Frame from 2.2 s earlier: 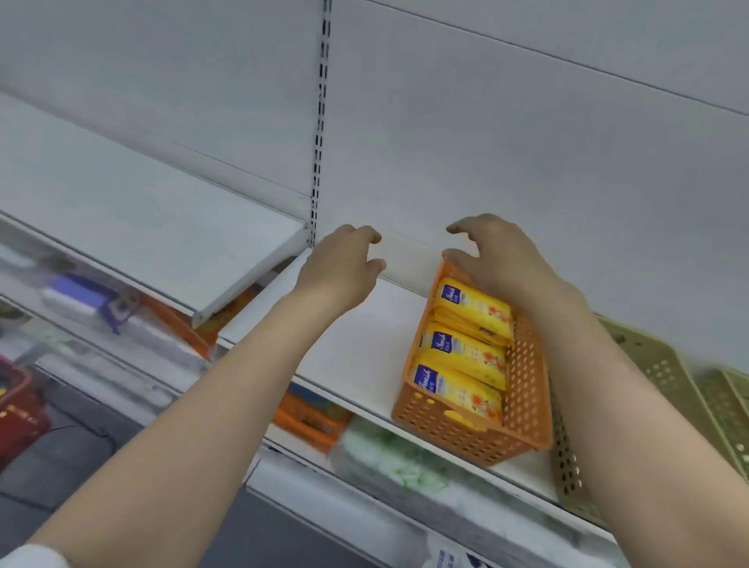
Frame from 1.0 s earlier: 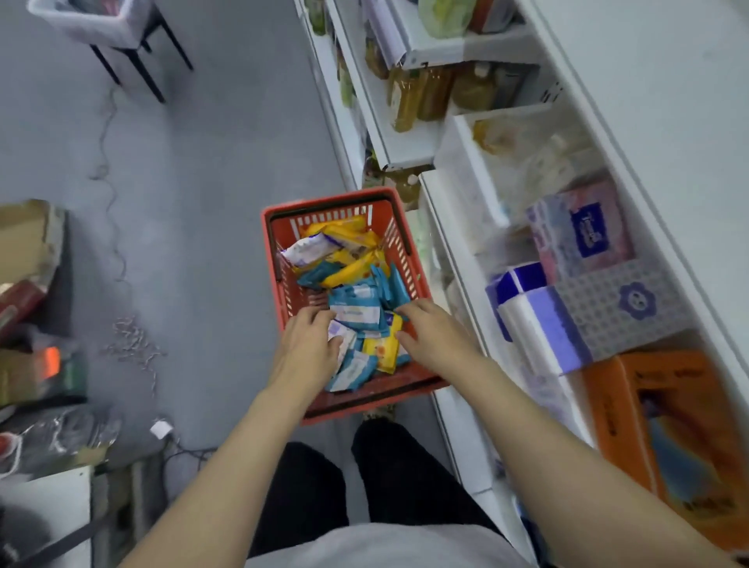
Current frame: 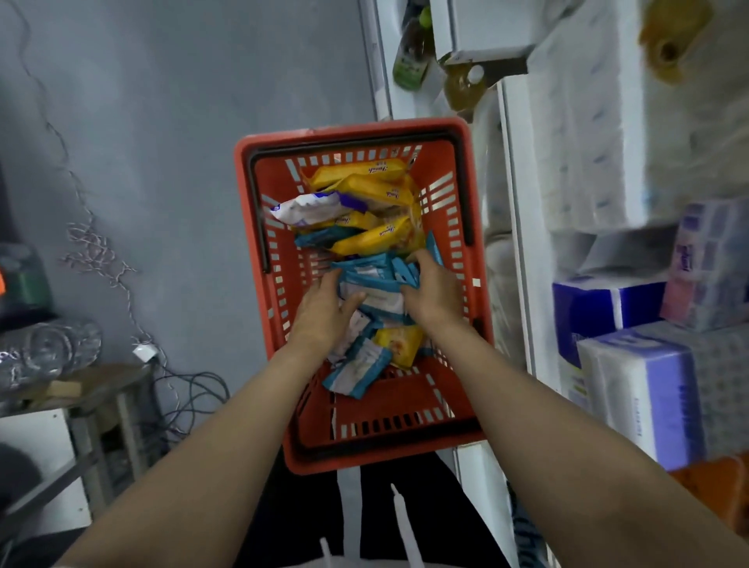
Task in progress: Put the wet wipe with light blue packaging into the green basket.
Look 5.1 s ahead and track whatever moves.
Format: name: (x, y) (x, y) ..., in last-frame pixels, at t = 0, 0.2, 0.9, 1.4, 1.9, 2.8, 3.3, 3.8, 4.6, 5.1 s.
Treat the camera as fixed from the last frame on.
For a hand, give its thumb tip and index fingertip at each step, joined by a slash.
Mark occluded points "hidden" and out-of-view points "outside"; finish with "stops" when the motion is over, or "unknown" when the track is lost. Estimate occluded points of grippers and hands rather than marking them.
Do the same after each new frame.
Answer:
light blue wet wipe pack: (404, 272) (412, 267) (396, 285) (512, 345) outside hidden hidden outside outside hidden
light blue wet wipe pack: (372, 295) (377, 280) (389, 317) (403, 358) outside hidden hidden hidden hidden hidden
light blue wet wipe pack: hidden hidden hidden (386, 389) outside outside outside outside outside outside
left hand: (364, 291)/(340, 267) (381, 282)/(348, 247) (407, 307)/(389, 272) (398, 358)/(379, 299) outside unknown
right hand: (407, 283)/(409, 261) (404, 273)/(419, 248) (396, 282)/(404, 272) (515, 321)/(520, 316) outside outside outside outside outside outside

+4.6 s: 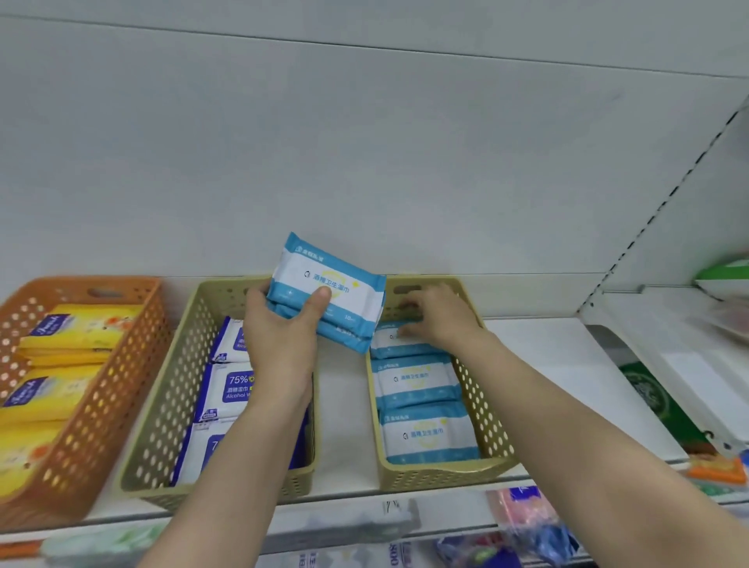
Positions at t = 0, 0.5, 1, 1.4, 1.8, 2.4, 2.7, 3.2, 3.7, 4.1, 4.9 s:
light blue wet wipe pack: (396, 340) (412, 339) stops
light blue wet wipe pack: (329, 285) (369, 295) (429, 352) (417, 382) (410, 388) stops
light blue wet wipe pack: (325, 327) (354, 334) (333, 310) (336, 313) (352, 319) (436, 391) (414, 314) (409, 352) (428, 435) (431, 439) (421, 429)
left hand: (325, 288)/(288, 278) (364, 299)/(326, 282) (322, 293)/(294, 280) (325, 294)/(295, 282) (340, 301)/(315, 287) (381, 340)/(364, 304) (395, 317)/(377, 297) (389, 327)/(395, 322) (376, 339)/(363, 300) (380, 341)/(367, 301) (301, 325)/(281, 289)
right hand: (397, 331)/(401, 305) (372, 302)/(372, 294) (426, 342)/(420, 336) (408, 369)/(402, 356) (402, 283)/(395, 286) (423, 376)/(424, 366) (417, 317)/(412, 300) (420, 344)/(409, 326) (427, 416)/(417, 395) (423, 422)/(407, 395) (364, 326)/(363, 298)

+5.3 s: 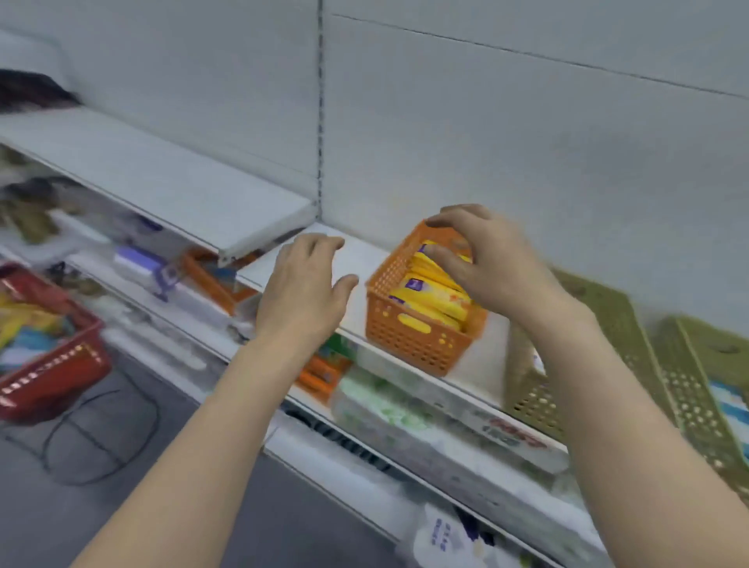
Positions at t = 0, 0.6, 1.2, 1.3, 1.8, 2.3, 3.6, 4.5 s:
light blue wet wipe pack: hidden (23, 363) (23, 363) (23, 363) (16, 365) (13, 360) (35, 276) (423, 352)
light blue wet wipe pack: hidden hidden hidden hidden hidden outside outside (337, 304)
left hand: (351, 274)/(338, 239) outside outside outside outside outside outside (319, 305)/(331, 268)
right hand: (430, 250)/(429, 225) (44, 354)/(43, 337) outside outside (7, 358)/(29, 346) (6, 354)/(14, 346) (14, 275)/(26, 274) (412, 366)/(433, 366)

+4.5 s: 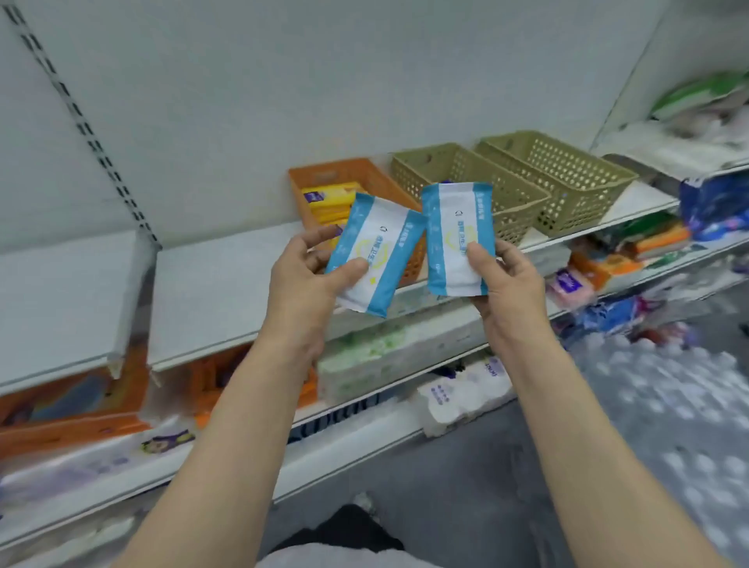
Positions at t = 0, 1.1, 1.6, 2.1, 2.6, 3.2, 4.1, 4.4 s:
light blue wet wipe pack: (459, 239) (561, 126) (535, 154) (511, 174) (528, 165) (551, 151) stops
light blue wet wipe pack: (376, 254) (577, 99) (551, 98) (553, 101) (583, 112) (570, 158) (573, 166) (573, 166)
left hand: (363, 267)/(338, 232) (523, 123)/(513, 119) (504, 129)/(481, 132) (507, 133)/(485, 135) (535, 144)/(512, 139) (530, 158)/(519, 151) (506, 102)/(480, 85) (403, 199)/(368, 176)
right hand: (468, 250)/(472, 242) (572, 120)/(572, 120) (535, 142)/(536, 136) (516, 171)/(508, 163) (540, 139)/(535, 138) (540, 180)/(525, 171) (520, 104)/(506, 89) (450, 145)/(431, 120)

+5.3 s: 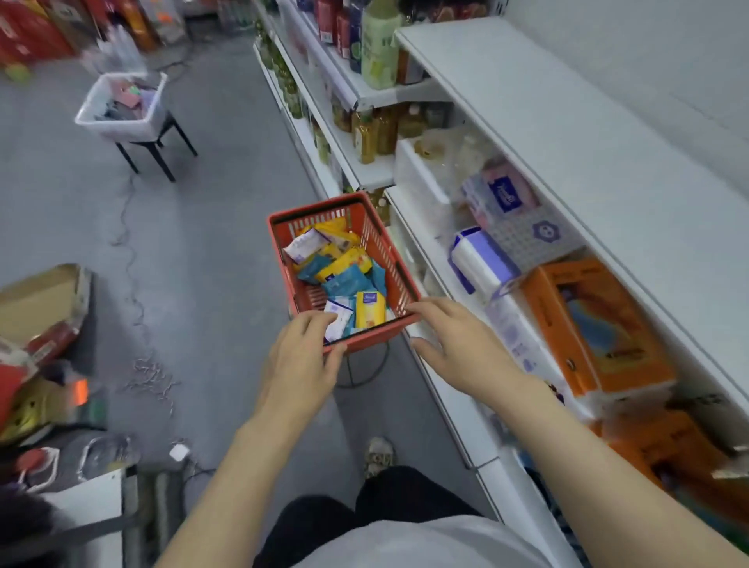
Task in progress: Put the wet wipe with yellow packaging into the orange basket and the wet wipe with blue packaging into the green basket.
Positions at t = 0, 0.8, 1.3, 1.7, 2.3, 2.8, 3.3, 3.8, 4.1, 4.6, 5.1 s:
yellow wet wipe pack: (370, 309) (370, 309) (357, 305) (343, 286) (368, 296) (369, 297) (342, 255) (376, 247) (465, 292) outside hidden
dark blue and white alcohol wipe pack: (337, 319) (337, 319) (337, 319) (337, 319) (338, 320) (341, 321) (327, 258) (346, 245) (427, 282) outside outside
left hand: (340, 348)/(334, 320) (329, 274)/(320, 269) (334, 281)/(323, 287) (341, 286)/(329, 286) (341, 308)/(328, 311) (340, 313)/(330, 318) (332, 250)/(333, 255) (341, 235)/(364, 245) (435, 272)/(450, 288) outside unknown
right hand: (414, 340)/(411, 307) (358, 291)/(367, 279) (359, 298)/(359, 293) (348, 283)/(348, 274) (364, 290)/(373, 288) (364, 292)/(372, 290) (341, 244)/(351, 250) (365, 236)/(379, 239) (463, 278)/(478, 281) outside unknown

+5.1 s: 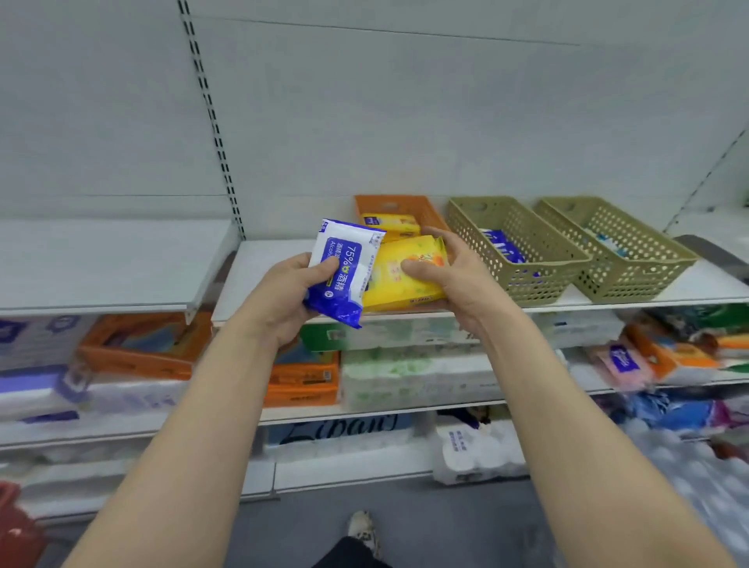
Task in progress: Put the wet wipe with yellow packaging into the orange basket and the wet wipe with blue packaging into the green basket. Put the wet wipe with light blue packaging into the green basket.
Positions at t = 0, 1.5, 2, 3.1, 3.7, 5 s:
yellow wet wipe pack: (404, 272) (395, 244) (395, 244) (395, 244) (395, 244) hidden
dark blue and white alcohol wipe pack: (344, 271) (423, 204) (494, 177) (480, 231) (474, 232) hidden
left hand: (337, 265)/(342, 264) (415, 180)/(406, 184) (488, 175)/(476, 177) (477, 214)/(469, 208) (478, 214)/(468, 208) outside
right hand: (401, 267)/(418, 234) (426, 197)/(428, 192) (496, 169)/(491, 173) (482, 233)/(469, 224) (476, 233)/(466, 221) (12, 449)/outside

